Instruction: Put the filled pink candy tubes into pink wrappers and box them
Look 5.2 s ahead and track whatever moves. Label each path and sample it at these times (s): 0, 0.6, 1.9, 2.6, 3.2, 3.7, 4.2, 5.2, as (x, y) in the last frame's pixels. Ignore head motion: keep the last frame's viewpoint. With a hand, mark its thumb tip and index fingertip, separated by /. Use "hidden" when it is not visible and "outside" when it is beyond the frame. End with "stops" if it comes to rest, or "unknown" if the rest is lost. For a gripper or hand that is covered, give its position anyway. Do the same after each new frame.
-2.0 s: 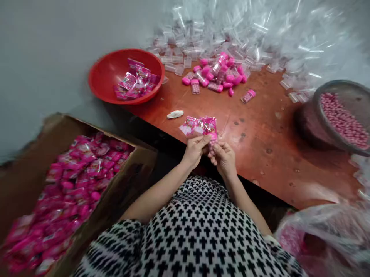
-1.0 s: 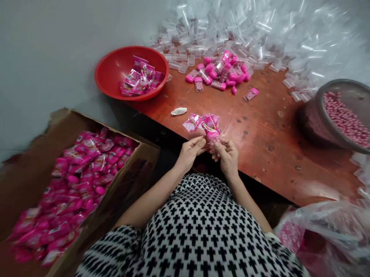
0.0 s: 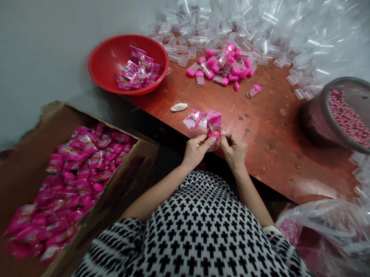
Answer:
pink-capped candy tube: (214, 141) (211, 136) (212, 138) (210, 138) (209, 138) (209, 133) (102, 134) hidden
pink printed wrapper: (214, 125) (209, 123) (209, 125) (205, 126) (205, 127) (208, 129) (99, 134) hidden
left hand: (216, 140)/(216, 142) (215, 135)/(213, 130) (218, 134)/(215, 141) (211, 131)/(211, 138) (212, 131)/(211, 138) (213, 135)/(212, 143) (99, 138)/(130, 124) (212, 127)/(214, 120)
right hand: (222, 137)/(221, 141) (220, 140)/(219, 139) (216, 144)/(218, 144) (213, 144)/(216, 145) (211, 145)/(215, 147) (214, 144)/(218, 145) (211, 137)/(214, 137) (215, 119)/(221, 114)

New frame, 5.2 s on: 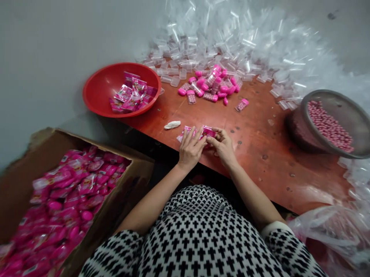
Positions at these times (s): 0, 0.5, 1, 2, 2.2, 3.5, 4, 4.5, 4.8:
pink-capped candy tube: (242, 105) (242, 105) (239, 103) (203, 148) (203, 147) (204, 147) (204, 149) (205, 150) (210, 148)
pink printed wrapper: (208, 133) (202, 141) (190, 132) (192, 132) (194, 130) (197, 129) (200, 133) (202, 137) (208, 134)
left hand: (206, 143)/(208, 136) (206, 142)/(203, 146) (192, 132)/(192, 135) (199, 132)/(199, 140) (203, 134)/(199, 139) (203, 136)/(205, 146) (204, 142)/(205, 151) (205, 142)/(203, 143) (202, 145)/(203, 143)
right hand: (208, 136)/(213, 130) (212, 124)/(213, 124) (234, 105)/(237, 110) (203, 150)/(206, 148) (203, 149)/(207, 147) (204, 147)/(207, 148) (206, 150)/(208, 151) (205, 154)/(204, 152) (210, 150)/(206, 154)

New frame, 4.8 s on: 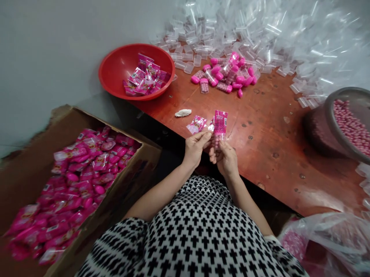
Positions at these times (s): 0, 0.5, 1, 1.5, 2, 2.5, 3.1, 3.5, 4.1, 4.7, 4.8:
pink-capped candy tube: (220, 138) (217, 139) (217, 139) (217, 139) (216, 139) (216, 138) (215, 140) (219, 137) (215, 140) (213, 139) (212, 139)
pink printed wrapper: (220, 123) (218, 125) (217, 125) (217, 125) (217, 126) (216, 126) (214, 127) (219, 124) (212, 128) (211, 129) (210, 132)
left hand: (212, 134)/(213, 133) (211, 134)/(212, 136) (210, 134)/(211, 137) (209, 135)/(211, 136) (209, 135)/(211, 137) (209, 135)/(211, 136) (207, 136)/(208, 140) (210, 140)/(211, 142) (215, 137)/(213, 145) (214, 137)/(213, 144) (214, 136)/(213, 142)
right hand: (219, 141)/(215, 145) (217, 142)/(212, 144) (216, 143)/(212, 145) (216, 144)/(212, 145) (216, 144)/(212, 146) (216, 143)/(213, 147) (215, 144)/(211, 147) (218, 141)/(214, 144) (214, 145)/(212, 149) (213, 145)/(212, 151) (212, 146)/(211, 152)

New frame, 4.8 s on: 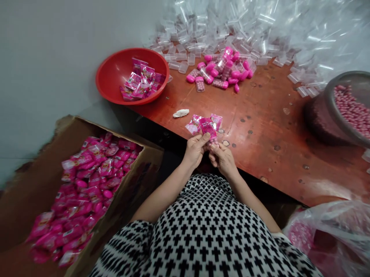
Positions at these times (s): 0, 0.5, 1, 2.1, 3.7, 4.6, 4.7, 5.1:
pink printed wrapper: (216, 122) (216, 122) (216, 122) (216, 122) (209, 124) stops
bunch of pink-capped candy tubes: (228, 68) (228, 68) (228, 68) (228, 68) (225, 80) (234, 106) (234, 106) (241, 111)
left hand: (212, 134)/(212, 139) (218, 141)/(216, 147) (220, 143)/(214, 149) (214, 128)/(217, 126) (211, 129)/(210, 137) (209, 132)/(210, 139) (209, 133)/(211, 138) (211, 132)/(209, 142)
right hand: (211, 144)/(211, 150) (214, 145)/(214, 151) (217, 147)/(217, 148) (225, 133)/(225, 138) (210, 72)/(214, 65) unknown

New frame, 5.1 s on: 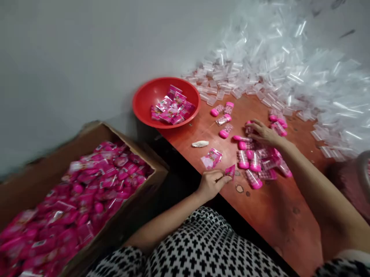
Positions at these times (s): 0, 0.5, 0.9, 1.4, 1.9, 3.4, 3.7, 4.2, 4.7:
pink printed wrapper: (230, 172) (203, 171) (204, 167) (218, 170) (229, 171) (222, 181) hidden hidden hidden
pink-capped candy tube: hidden (247, 155) (244, 185) (228, 190) (230, 184) (223, 183) hidden hidden hidden
pink printed wrapper: (213, 158) (213, 158) (213, 158) (213, 158) (213, 158) (213, 158) (213, 158) (216, 158) (218, 169)
bunch of pink-capped candy tubes: (261, 156) (269, 162) stops
left hand: (231, 176)/(226, 186) (205, 168)/(205, 173) (205, 166)/(206, 169) (218, 169)/(220, 172) (234, 184)/(229, 181) (226, 194)/(222, 194) (178, 166)/(176, 154) (214, 164)/(218, 161) (218, 173)/(216, 172)
right hand: (249, 133)/(246, 125) (247, 153)/(250, 149) (242, 190)/(246, 197) (230, 196)/(226, 196) (230, 193)/(227, 191) (235, 193)/(234, 191) (234, 189)/(232, 188) (232, 184)/(230, 184) (222, 174)/(228, 161)

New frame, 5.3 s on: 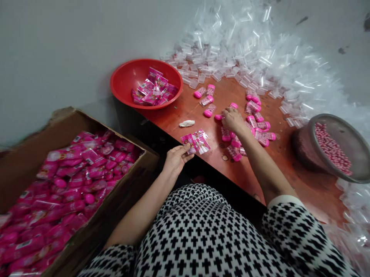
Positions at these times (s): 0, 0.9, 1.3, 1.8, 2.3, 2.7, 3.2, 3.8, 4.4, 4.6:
pink printed wrapper: (190, 143) (199, 139) (205, 137) (210, 134) (208, 135) (209, 138) (211, 139) (211, 144) (211, 147) (207, 146)
pink-capped candy tube: (223, 117) (207, 156) (210, 156) (214, 154) (213, 152) (215, 154) (215, 154) (217, 156) (216, 151) (212, 149)
left hand: (191, 143)/(189, 147) (200, 137)/(199, 144) (210, 142)/(205, 144) (214, 144)/(209, 150) (217, 144)/(213, 149) (217, 147)/(212, 151) (219, 148)/(213, 153) (218, 153)/(215, 155) (218, 153)/(214, 158) (216, 157)/(212, 161)
right hand: (225, 116)/(222, 114) (207, 156)/(205, 160) (210, 154)/(207, 155) (213, 153)/(210, 157) (212, 153)/(210, 157) (214, 153)/(210, 155) (214, 153)/(210, 154) (214, 158)/(208, 161) (216, 157)/(215, 156) (213, 156)/(213, 156)

